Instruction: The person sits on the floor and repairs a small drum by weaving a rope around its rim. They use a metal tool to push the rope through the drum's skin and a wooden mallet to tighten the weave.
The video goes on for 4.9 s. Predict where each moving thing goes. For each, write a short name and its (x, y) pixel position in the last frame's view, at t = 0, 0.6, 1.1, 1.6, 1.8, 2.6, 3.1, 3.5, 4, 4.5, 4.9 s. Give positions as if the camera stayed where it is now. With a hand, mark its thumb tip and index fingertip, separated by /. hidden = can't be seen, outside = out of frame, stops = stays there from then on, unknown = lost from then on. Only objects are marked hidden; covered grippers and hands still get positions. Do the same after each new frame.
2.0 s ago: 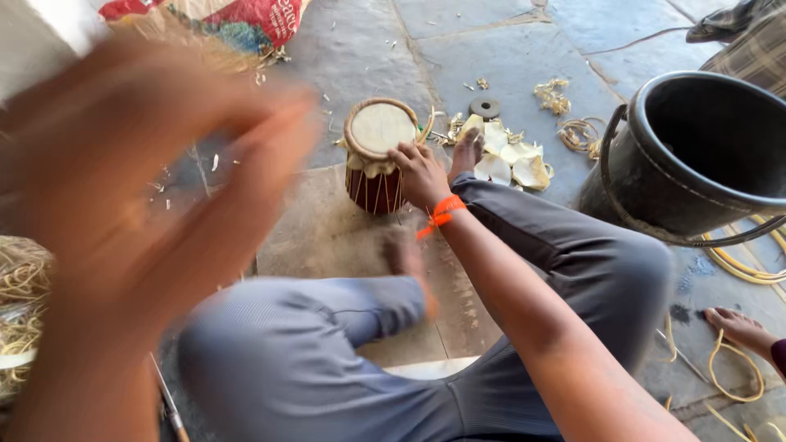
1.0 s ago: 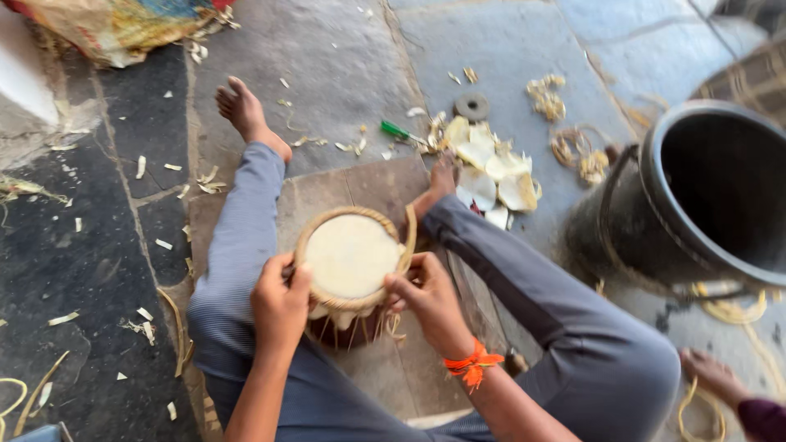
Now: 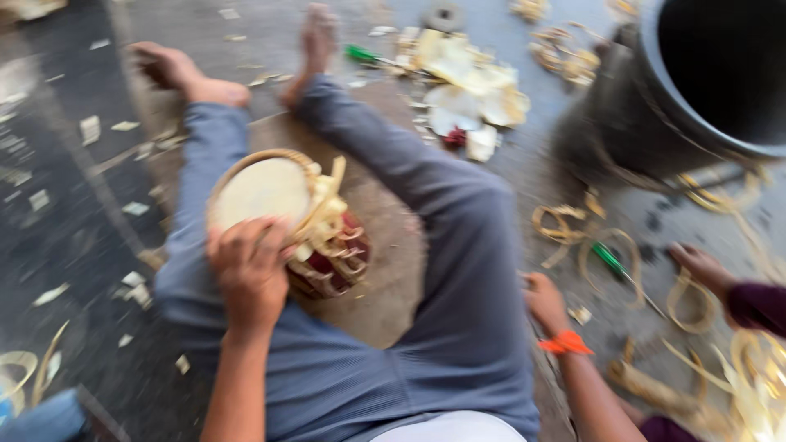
small red laced drum: (289, 223) (308, 230) (297, 220) (312, 202) (315, 201) (314, 196) (318, 198) (318, 205) (310, 203) (291, 171) (274, 194)
wooden-handled metal awl: (522, 281) (474, 252) (315, 311) (400, 278) (406, 283) (380, 269) (333, 278) (330, 278) (342, 244) (368, 276) (371, 269)
left hand: (290, 249)/(284, 224) (291, 231)/(285, 208) (320, 195)/(289, 186) (273, 181)/(260, 170) (270, 183)/(264, 166) (271, 178)/(261, 164) (264, 165)/(256, 148) (268, 173)/(260, 152) (268, 175)/(256, 163) (308, 203)/(289, 189) (321, 226)/(306, 224)
right hand: (520, 289)/(528, 274) (395, 267)/(400, 235) (310, 349)/(316, 324) (432, 295)/(418, 259) (437, 297)/(420, 260) (393, 277)/(385, 249) (339, 297)/(343, 249) (338, 293)/(336, 249) (358, 260)/(347, 216) (364, 278)/(364, 241) (361, 279)/(361, 249)

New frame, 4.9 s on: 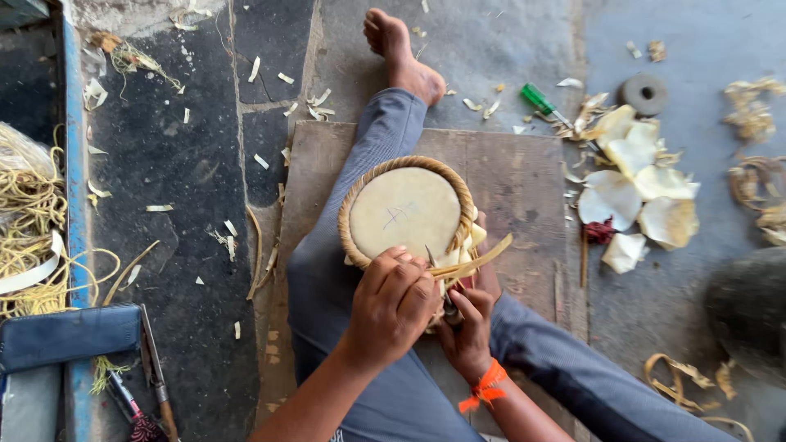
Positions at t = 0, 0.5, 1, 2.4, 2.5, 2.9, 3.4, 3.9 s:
small red laced drum: (409, 227) (427, 239) (424, 222) (416, 208) stops
wooden-handled metal awl: (450, 307) (452, 295) (440, 292) stops
thin rawhide lacing strip: (430, 268) (430, 268) (404, 315) (424, 332) (415, 289) (402, 287) (404, 281) (400, 294)
left hand: (444, 283)/(432, 280) (404, 295)/(387, 284) (404, 333)/(404, 320) (419, 339)/(416, 315) (414, 277)/(406, 267) (416, 243)/(406, 238) (418, 242)/(410, 236) (400, 267)/(395, 256)
right hand: (438, 317)/(456, 294) (444, 323)/(453, 295) (434, 291)/(420, 288) (447, 314)/(478, 295) (448, 270)/(464, 238) (453, 242)/(458, 216) (431, 246)/(428, 233) (445, 238)/(451, 231)

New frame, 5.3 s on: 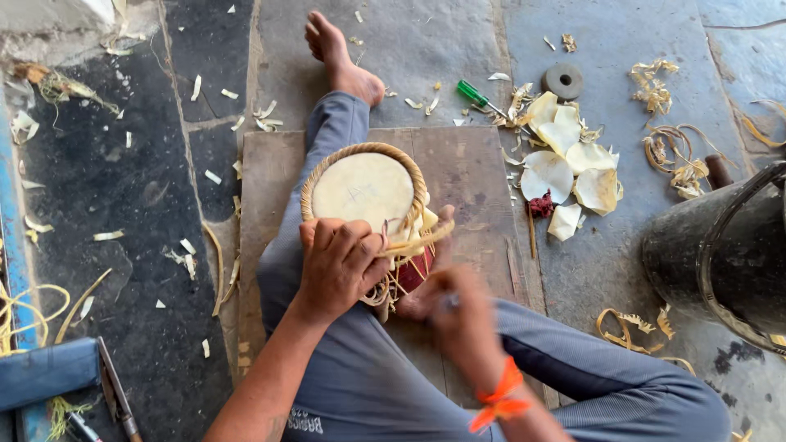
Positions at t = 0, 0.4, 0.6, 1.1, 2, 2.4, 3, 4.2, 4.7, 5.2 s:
small red laced drum: (371, 221) (378, 245) (395, 246) (408, 240) (405, 239) (403, 239) (396, 227) (376, 212) (432, 253) (374, 217)
wooden-handled metal awl: (446, 301) (413, 289) (419, 274) (436, 297) (403, 307) (403, 277) (405, 302) hidden hidden hidden
thin rawhide lacing strip: (381, 285) (386, 266) (388, 256) (399, 252) (393, 244) (398, 250) (415, 284) hidden hidden hidden
left hand: (392, 257)/(381, 240) (376, 221)/(363, 208) (369, 215)/(358, 201) (373, 201)/(357, 187) (375, 196)/(362, 179) (379, 205)/(369, 185) (400, 244)/(390, 225) (356, 187)/(353, 168) (456, 144)/(448, 125) (423, 222)/(416, 205)
right hand: (436, 295)/(431, 281) (433, 330)/(418, 297) (450, 310)/(435, 268) (476, 308)/(435, 296) (417, 336)/(419, 290) (415, 299)/(419, 258) (403, 326)/(410, 287) (376, 265)/(385, 256) (400, 253)/(409, 238) (494, 340)/(481, 314)

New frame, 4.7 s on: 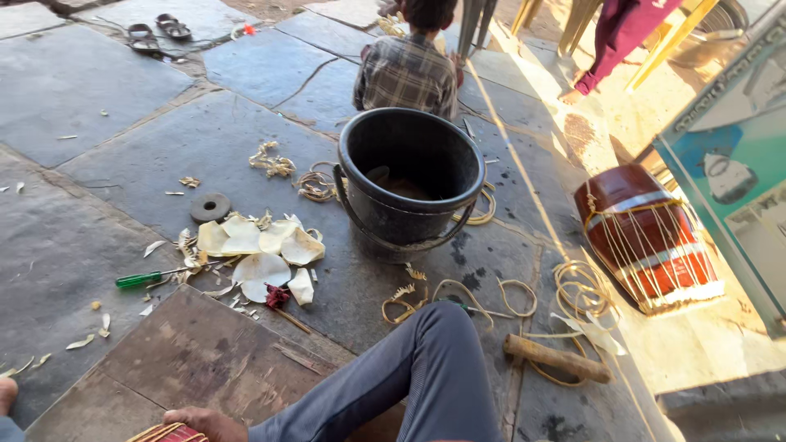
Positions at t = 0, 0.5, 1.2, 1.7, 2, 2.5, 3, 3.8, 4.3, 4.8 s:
small red laced drum: (172, 435) outside outside outside outside outside outside outside outside outside
left hand: (82, 350)/(63, 342) (112, 434)/(91, 428) outside outside outside outside outside outside outside outside
right hand: outside/(169, 434) outside (129, 431)/(117, 425) outside outside outside outside outside outside (84, 429)/(79, 416)

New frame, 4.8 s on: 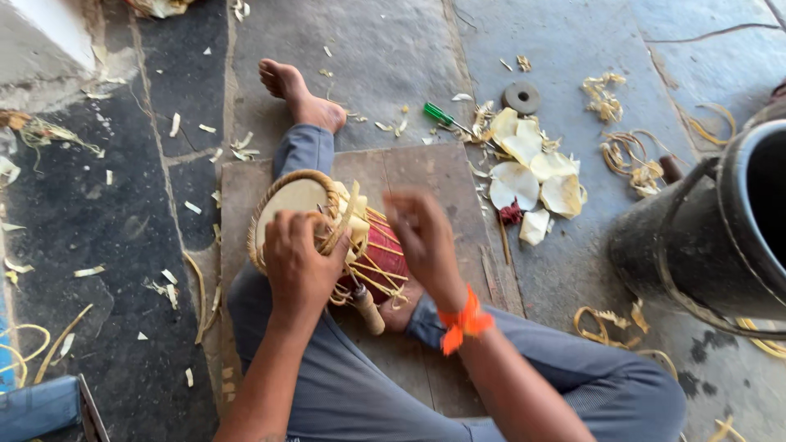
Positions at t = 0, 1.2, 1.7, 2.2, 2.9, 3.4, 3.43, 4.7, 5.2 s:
small red laced drum: (332, 239) (367, 233) (364, 238) (365, 234) (365, 235) (363, 229) (363, 229) (374, 242) (374, 231)
wooden-handled metal awl: (361, 297) (381, 280) (380, 308) (362, 295) (358, 285) (358, 267) (362, 265) (353, 226) (356, 239)
thin rawhide lacing strip: (340, 285) (334, 262) (329, 264) (332, 261) (328, 256) (328, 251) (327, 252) hidden (331, 234)
left hand: (346, 232)/(317, 223) (318, 196)/(307, 196) (315, 200)/(304, 190) (320, 197)/(307, 188) (316, 197)/(304, 186) (313, 192)/(300, 180) (312, 193)/(299, 182) (334, 208)/(319, 199) (325, 163)/(314, 177)
right hand: (389, 217)/(390, 206) (402, 308)/(394, 277) (413, 330)/(394, 300) (379, 314)/(362, 292) (362, 308)/(359, 278) (361, 295)/(358, 271) (362, 294)/(364, 264) (385, 261)/(394, 229) (367, 282)/(368, 226)

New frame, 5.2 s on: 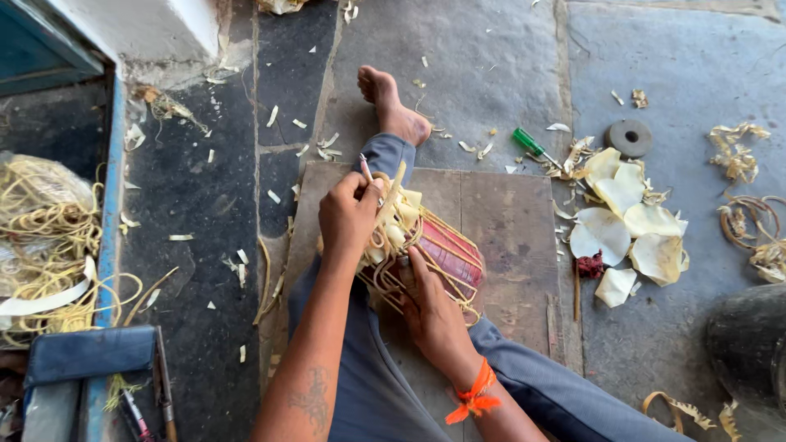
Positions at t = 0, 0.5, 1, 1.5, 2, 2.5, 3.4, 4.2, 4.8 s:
small red laced drum: (420, 249) (414, 249) (411, 246) (415, 246) (408, 246) (420, 250) (424, 232) (452, 251) (452, 251)
wooden-handled metal awl: (400, 255) (406, 278) (406, 280) (407, 279) (408, 278) (415, 280) (695, 300) stops
stick with red cloth tip: (588, 270) (588, 270) (588, 270) (588, 270) (588, 270) (588, 270) (609, 252) (529, 279) (495, 264)
thin rawhide lacing strip: (378, 246) (370, 225) (368, 215) (377, 234) (373, 226) (385, 243) (401, 263) (432, 270) (429, 313)
left hand: (383, 178)/(371, 189) (364, 179)/(367, 185) (363, 181)/(365, 176) (369, 176)/(366, 181) (361, 151)/(353, 157) (370, 184)/(368, 185) (399, 178)/(391, 187) (456, 278)/(446, 276) (437, 353)/(443, 334)
right hand: (403, 299)/(414, 246) (403, 313)/(413, 265) (402, 313)/(414, 267) (403, 313)/(415, 267) (403, 313)/(414, 266) (404, 316)/(417, 270) (614, 237)/(618, 236) (529, 263)/(524, 255) (490, 253)/(488, 243)

